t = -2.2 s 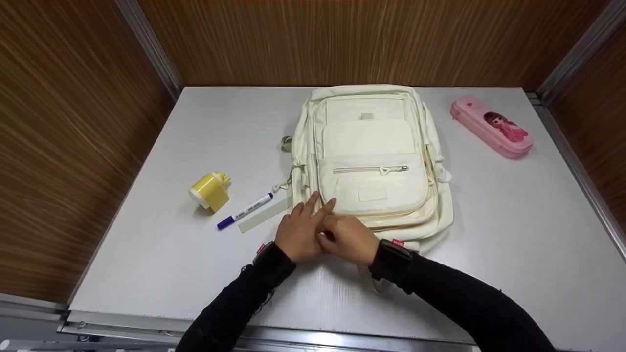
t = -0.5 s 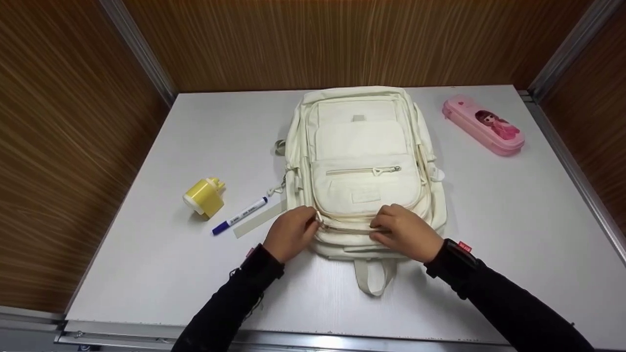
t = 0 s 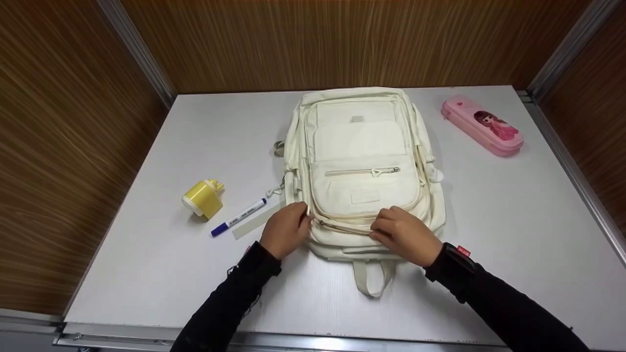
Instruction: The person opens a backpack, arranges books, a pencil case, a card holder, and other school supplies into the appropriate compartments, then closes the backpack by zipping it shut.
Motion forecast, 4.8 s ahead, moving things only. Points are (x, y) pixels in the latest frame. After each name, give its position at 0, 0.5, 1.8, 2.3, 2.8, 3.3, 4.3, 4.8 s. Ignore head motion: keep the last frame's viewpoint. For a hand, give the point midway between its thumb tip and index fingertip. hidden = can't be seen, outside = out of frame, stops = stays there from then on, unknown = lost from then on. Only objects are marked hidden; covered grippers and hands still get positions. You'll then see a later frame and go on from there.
left hand: (314, 216) (309, 201) (304, 151) (301, 144) (301, 141) (291, 142) (248, 152) (224, 165)

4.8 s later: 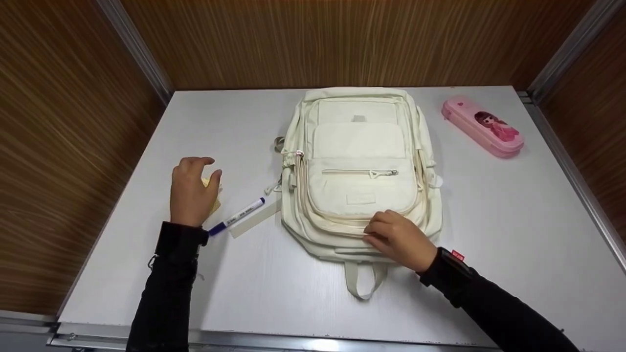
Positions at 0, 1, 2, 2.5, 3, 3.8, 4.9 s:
yellow pencil sharpener: (209, 198) (203, 195) (204, 195) (205, 190) (222, 183) (282, 200) (339, 188)
left hand: (223, 165) (209, 183) (209, 186) (210, 181) (229, 176) (289, 196) (332, 180)
right hand: (369, 236) (371, 236) (377, 232) (378, 226) (382, 204) (387, 169) (389, 163)

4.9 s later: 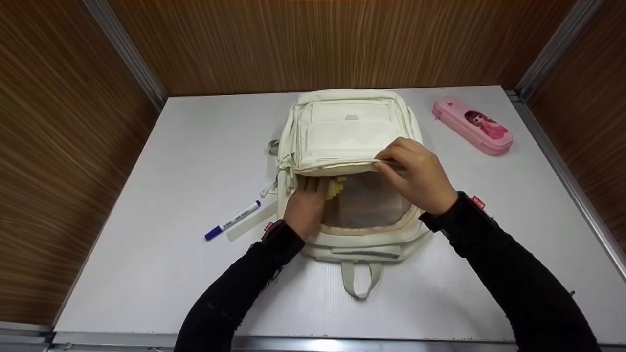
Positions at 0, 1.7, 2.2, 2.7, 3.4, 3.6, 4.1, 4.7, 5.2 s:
right hand: (381, 162) (382, 168) (383, 168) (381, 167) (380, 169) (380, 169) (379, 176) (383, 181) (437, 153)

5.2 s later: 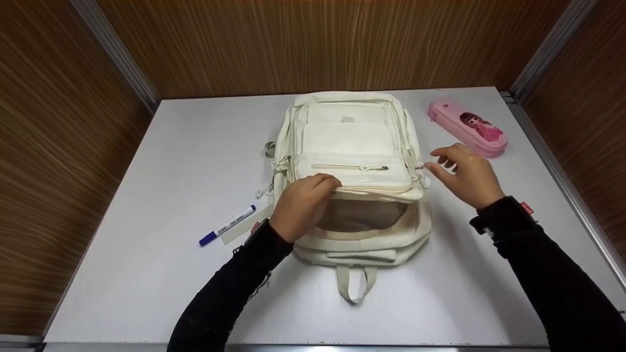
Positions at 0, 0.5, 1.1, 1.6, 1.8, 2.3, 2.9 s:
right hand: (433, 158) (482, 137) (485, 130) (479, 134) (478, 134) (479, 140) (480, 146)

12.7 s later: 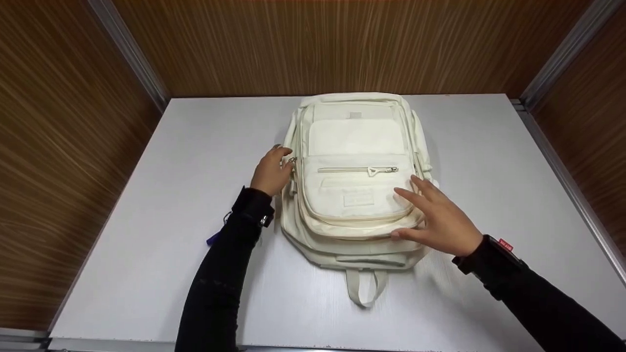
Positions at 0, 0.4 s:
right hand: (400, 210) (382, 187)

